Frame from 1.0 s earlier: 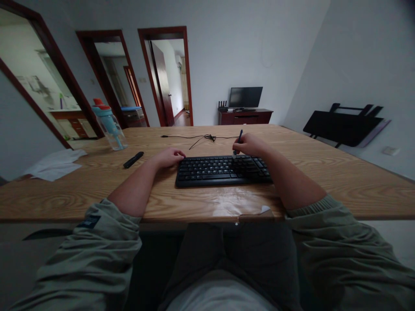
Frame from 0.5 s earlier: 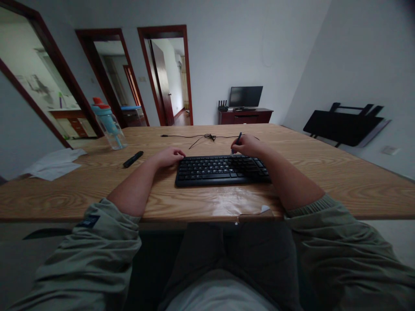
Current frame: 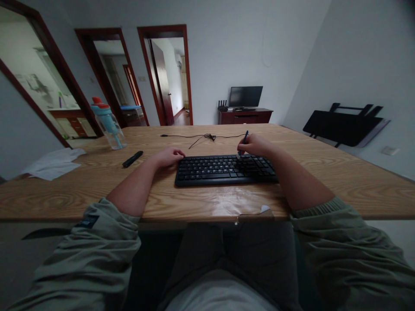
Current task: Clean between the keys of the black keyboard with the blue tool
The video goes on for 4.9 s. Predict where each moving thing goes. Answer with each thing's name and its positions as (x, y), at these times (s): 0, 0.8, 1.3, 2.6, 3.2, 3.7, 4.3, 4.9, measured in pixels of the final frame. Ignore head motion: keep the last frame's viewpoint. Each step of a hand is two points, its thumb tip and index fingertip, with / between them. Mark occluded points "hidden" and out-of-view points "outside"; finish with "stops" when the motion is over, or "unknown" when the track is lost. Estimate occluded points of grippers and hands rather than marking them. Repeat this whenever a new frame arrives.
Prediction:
blue cleaning brush: (244, 141) (246, 142) (257, 143) (264, 141) (269, 146) (272, 153) (269, 148) (267, 145)
right hand: (239, 148)/(241, 153) (242, 147)/(241, 150) (251, 148)/(251, 153) (257, 146)/(258, 151) (263, 151)/(264, 157) (268, 155)/(269, 160) (264, 153)/(265, 159) (258, 147)/(257, 152)

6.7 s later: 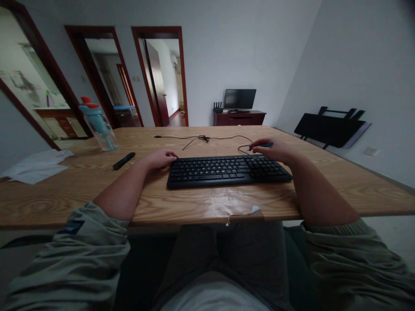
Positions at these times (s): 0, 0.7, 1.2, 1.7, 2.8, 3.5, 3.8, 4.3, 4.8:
blue cleaning brush: (261, 146) (262, 156) (261, 147) (263, 151) (258, 149) (271, 147) (276, 147) (266, 146) (260, 147)
right hand: (253, 151)/(250, 151) (258, 163)/(260, 168) (254, 153)/(253, 152) (255, 157)/(256, 160) (251, 156)/(249, 158) unknown

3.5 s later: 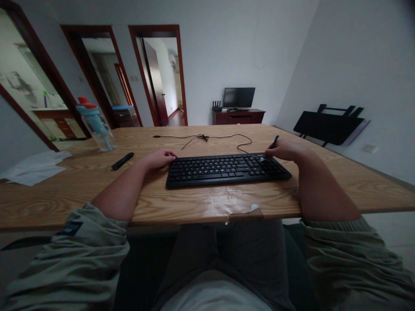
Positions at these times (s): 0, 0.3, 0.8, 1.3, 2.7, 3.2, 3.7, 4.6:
blue cleaning brush: (270, 146) (275, 145) (264, 144) (259, 146) (269, 148) (280, 150) (293, 161) (286, 149)

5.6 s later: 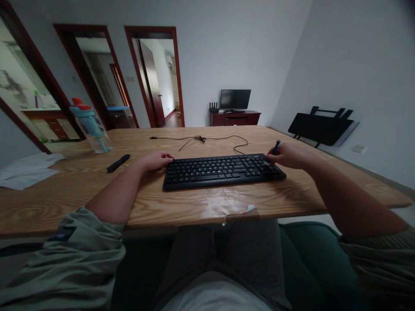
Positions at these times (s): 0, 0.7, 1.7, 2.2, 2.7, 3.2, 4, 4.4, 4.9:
blue cleaning brush: (274, 152) (262, 146) hidden (263, 180) (258, 165) (226, 140) (240, 162) (200, 161) (179, 163)
left hand: (174, 163)/(174, 163) (174, 163)/(173, 163) (176, 160)/(172, 164) (180, 158)/(175, 166) (189, 160)/(184, 159) (235, 156)/(227, 162) (246, 169)/(241, 170) (205, 174)/(203, 175) (179, 175)/(177, 176)
right hand: (267, 157)/(271, 163) (256, 153)/(259, 157) unknown

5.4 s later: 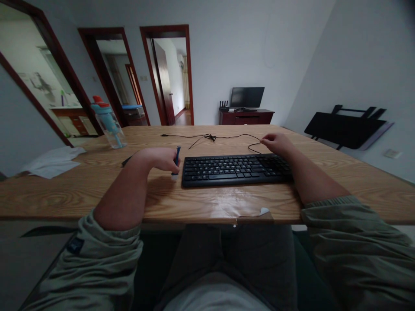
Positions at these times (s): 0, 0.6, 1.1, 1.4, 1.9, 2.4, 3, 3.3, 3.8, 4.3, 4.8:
blue cleaning brush: (177, 160) (254, 150) (250, 155) (229, 154) (191, 157) (175, 156) (249, 153) (255, 155) (228, 152) (195, 153) (175, 151)
left hand: (176, 172)/(174, 170) (261, 159)/(255, 160) (250, 165)/(248, 162) (231, 167)/(227, 164) (192, 169)/(190, 169) (177, 166)/(175, 165) (256, 158)/(253, 159) (259, 161)/(256, 160) (229, 163)/(228, 162) (197, 164)/(194, 163) (179, 161)/(178, 160)
right hand: (261, 141)/(262, 144) (260, 141)/(260, 144) (258, 143)/(259, 146) (257, 145)/(258, 148) (256, 147)/(257, 149) stops

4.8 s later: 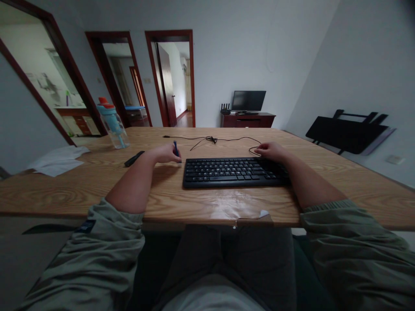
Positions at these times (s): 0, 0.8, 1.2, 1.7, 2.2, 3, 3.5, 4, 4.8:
blue cleaning brush: (176, 152) (258, 152) (245, 151) (225, 150) (205, 151) (183, 151) (241, 143) (250, 151) (184, 150)
left hand: (181, 162)/(180, 161) (262, 158)/(255, 158) (251, 158)/(244, 158) (228, 160)/(224, 159) (210, 162)/(207, 161) (183, 162)/(182, 162) (245, 153)/(242, 154) (254, 156)/(247, 157) (187, 159)/(182, 162)

